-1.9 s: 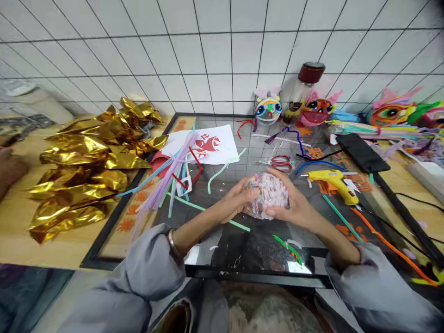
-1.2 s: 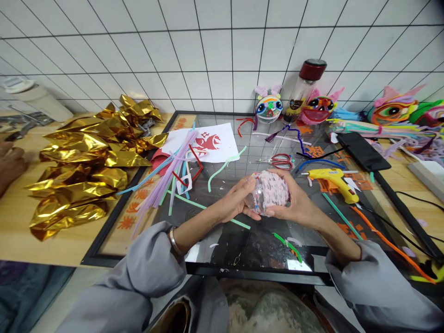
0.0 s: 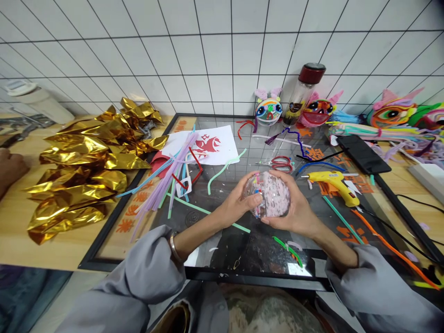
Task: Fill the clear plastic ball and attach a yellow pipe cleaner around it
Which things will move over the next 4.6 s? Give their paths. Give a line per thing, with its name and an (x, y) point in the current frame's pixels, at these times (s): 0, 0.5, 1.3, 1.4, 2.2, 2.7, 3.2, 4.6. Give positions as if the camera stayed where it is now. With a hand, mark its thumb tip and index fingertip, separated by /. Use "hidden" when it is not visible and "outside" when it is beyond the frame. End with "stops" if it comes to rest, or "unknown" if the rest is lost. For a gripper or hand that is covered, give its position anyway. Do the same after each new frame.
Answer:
left hand: (260, 197)/(259, 174) (263, 204)/(261, 174) (261, 200)/(259, 172) (261, 199)/(259, 172) (267, 216)/(260, 175) (267, 217)/(252, 164) (270, 209)/(257, 168) (258, 182)/(254, 166)
right hand: (261, 216)/(268, 173) (261, 224)/(269, 173) (260, 222)/(269, 172) (260, 223)/(269, 172) (266, 237)/(270, 173) (267, 214)/(271, 172) (266, 213)/(272, 171) (284, 200)/(281, 161)

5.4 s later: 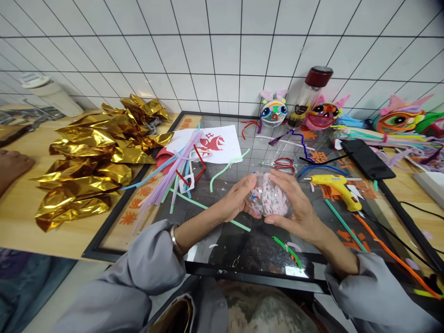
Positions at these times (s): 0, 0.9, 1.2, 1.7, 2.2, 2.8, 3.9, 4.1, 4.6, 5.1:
left hand: (256, 175)/(265, 181) (274, 217)/(262, 167) (272, 213)/(261, 170) (267, 214)/(264, 175) (267, 204)/(267, 179) (270, 202)/(264, 175) (270, 190)/(264, 177) (270, 192)/(264, 178) (266, 185)/(265, 176) (260, 175)/(274, 181)
right hand: (264, 221)/(268, 177) (268, 205)/(278, 171) (271, 213)/(277, 171) (269, 216)/(274, 173) (271, 210)/(270, 173) (270, 206)/(273, 172) (264, 209)/(274, 174) (264, 208)/(275, 174) (259, 216)/(279, 166) (268, 209)/(273, 172)

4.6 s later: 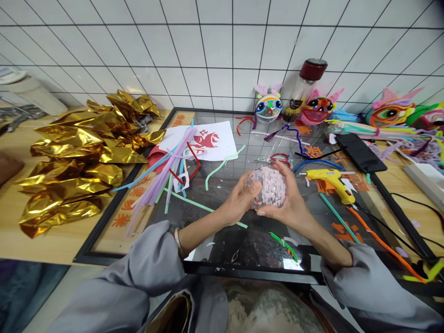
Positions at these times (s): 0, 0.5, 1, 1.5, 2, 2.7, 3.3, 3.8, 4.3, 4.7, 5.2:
left hand: (262, 181)/(261, 173) (256, 172)/(270, 177) (259, 175)/(267, 177) (262, 177)/(264, 177) (264, 179)/(264, 176) (262, 178)/(264, 174) (262, 176)/(266, 174) (260, 173)/(263, 174) (256, 171)/(267, 173) (272, 211)/(257, 162) (256, 187)/(254, 168)
right hand: (255, 212)/(274, 162) (265, 205)/(268, 168) (263, 204)/(269, 170) (263, 201)/(270, 172) (266, 202)/(273, 173) (266, 206)/(272, 173) (268, 204)/(273, 173) (256, 209)/(267, 169) (260, 203)/(272, 169) (266, 195)/(274, 165) (262, 197)/(268, 164)

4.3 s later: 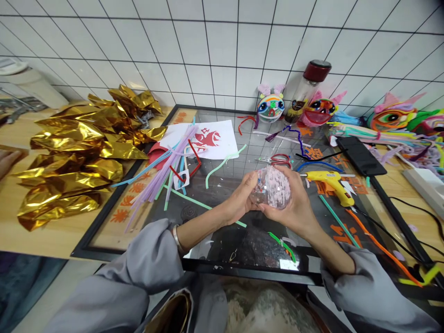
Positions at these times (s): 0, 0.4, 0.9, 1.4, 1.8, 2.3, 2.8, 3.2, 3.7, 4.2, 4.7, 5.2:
clear plastic ball with pink filling: (270, 190) (269, 188) (264, 183) (266, 184) (263, 186) (261, 181) (264, 181) (264, 179) (269, 190) (271, 192) (271, 195) (273, 199)
left hand: (257, 170)/(267, 173) (272, 210)/(258, 162) (257, 186)/(255, 167) (255, 179)/(255, 167) (255, 178)/(257, 171) (241, 162)/(266, 177) (250, 168)/(268, 184) (253, 174)/(259, 167) (273, 224)/(261, 166) (275, 224)/(262, 169) (271, 228)/(261, 167) (270, 232)/(267, 170)
right hand: (260, 202)/(273, 168) (267, 194)/(274, 165) (262, 196)/(269, 164) (258, 202)/(264, 164) (262, 201)/(266, 162) (278, 190)/(273, 160) (265, 196)/(270, 162) (267, 196)/(274, 160) (284, 193)/(277, 164) (274, 210)/(280, 173) (281, 219)/(277, 177) (285, 221)/(278, 183)

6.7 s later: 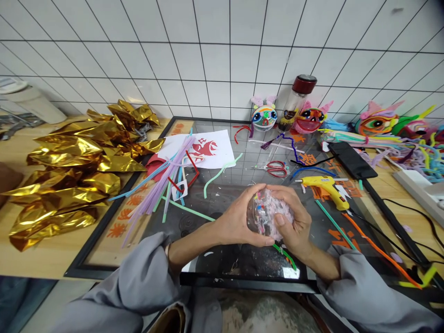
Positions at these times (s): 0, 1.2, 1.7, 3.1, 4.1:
clear plastic ball with pink filling: (269, 215) (270, 216) (265, 212) (268, 189) (263, 195)
left hand: (275, 246)/(265, 184) (274, 246)/(266, 188) (269, 240)/(263, 187) (259, 228)/(238, 164) (262, 233)/(253, 172)
right hand: (275, 213)/(269, 198) (274, 215)/(269, 199) (268, 209)/(264, 194) (264, 211)/(284, 169) (259, 219)/(270, 181)

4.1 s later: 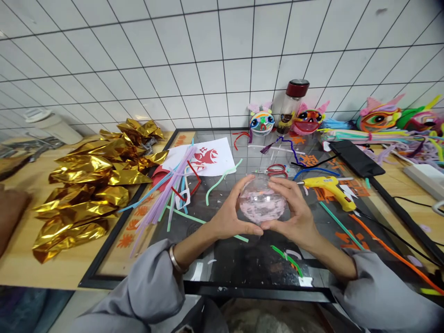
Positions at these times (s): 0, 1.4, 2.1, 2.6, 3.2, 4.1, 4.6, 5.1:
clear plastic ball with pink filling: (262, 200) (263, 198) (260, 205) (265, 210) (265, 195) (264, 203) stops
left hand: (263, 238)/(252, 177) (250, 206)/(238, 189) (263, 230)/(255, 183) (269, 243)/(261, 183) (253, 202)/(259, 181) (265, 220)/(260, 182) (260, 215)/(257, 183) (265, 221)/(259, 183)
right hand: (260, 224)/(268, 185) (258, 218)/(279, 175) (255, 235)/(272, 189) (284, 189)/(264, 183) (271, 203)/(276, 170) (267, 216)/(266, 180) (267, 218)/(270, 181) (262, 225)/(268, 182)

